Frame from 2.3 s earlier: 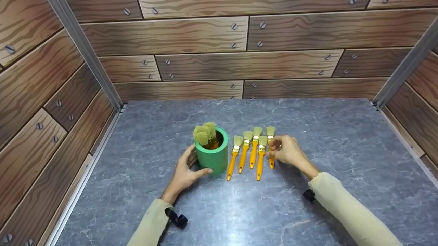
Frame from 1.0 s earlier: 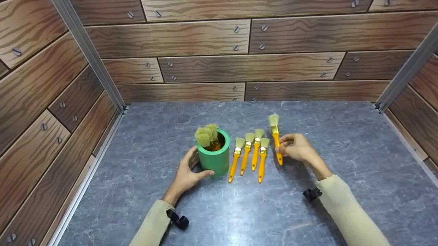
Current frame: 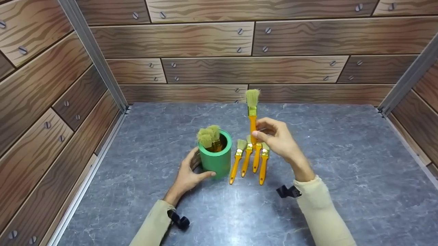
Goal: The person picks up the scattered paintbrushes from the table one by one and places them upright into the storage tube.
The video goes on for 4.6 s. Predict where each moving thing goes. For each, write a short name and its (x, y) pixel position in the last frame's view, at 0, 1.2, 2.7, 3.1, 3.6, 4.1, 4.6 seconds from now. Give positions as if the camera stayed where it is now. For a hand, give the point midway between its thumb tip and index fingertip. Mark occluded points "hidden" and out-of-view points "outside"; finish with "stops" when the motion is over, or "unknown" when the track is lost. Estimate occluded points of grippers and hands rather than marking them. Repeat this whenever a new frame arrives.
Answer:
orange-handled paintbrush: (253, 118) (220, 129) hidden hidden hidden hidden hidden
right hand: (258, 134) (226, 140) (248, 139) (256, 149) (263, 163) (267, 169) (272, 170)

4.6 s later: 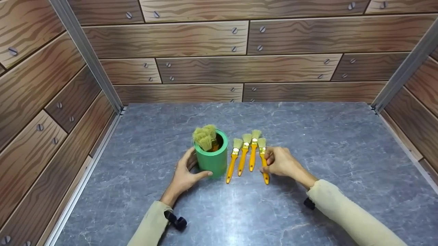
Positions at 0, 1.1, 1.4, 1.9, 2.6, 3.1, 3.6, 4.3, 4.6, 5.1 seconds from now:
orange-handled paintbrush: (264, 161) (268, 144) (267, 136) (254, 122) (233, 115) (220, 119) hidden hidden hidden hidden
right hand: (268, 168) (272, 154) (271, 147) (260, 136) (238, 128) (227, 129) (227, 132) (243, 137) (251, 145) (257, 156)

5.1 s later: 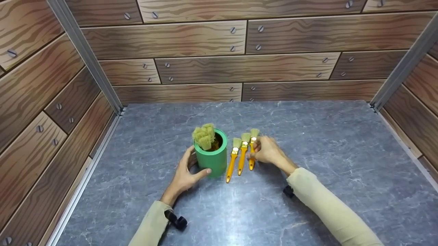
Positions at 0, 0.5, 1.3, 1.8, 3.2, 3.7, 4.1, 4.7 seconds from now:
orange-handled paintbrush: (253, 149) (254, 149) (255, 139) (252, 126) (230, 112) (220, 117) (217, 136) (217, 136)
right hand: (257, 155) (259, 157) (261, 149) (257, 137) (235, 125) (226, 128) (227, 129) (234, 133)

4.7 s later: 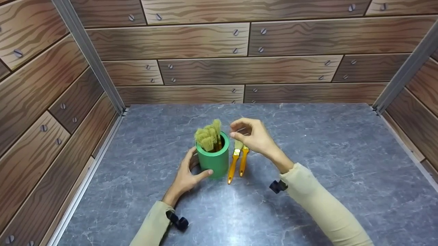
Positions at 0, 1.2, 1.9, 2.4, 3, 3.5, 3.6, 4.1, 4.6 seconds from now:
orange-handled paintbrush: (244, 155) (245, 155) (247, 156) (250, 149) (246, 129) (237, 119) (236, 118) (224, 118) (218, 126)
right hand: (236, 135) (250, 159) (254, 161) (256, 154) (251, 138) (243, 130) (240, 129) (230, 129) (224, 133)

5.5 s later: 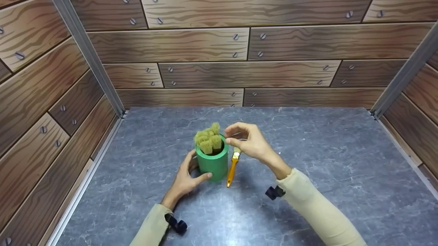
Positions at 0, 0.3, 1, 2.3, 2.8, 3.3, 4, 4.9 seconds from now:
orange-handled paintbrush: (234, 163) (234, 163) (234, 163) (239, 165) (240, 163) (241, 155) (243, 135) (232, 119)
right hand: (231, 140) (234, 142) (240, 156) (248, 170) (248, 170) (248, 162) (247, 144) (235, 130)

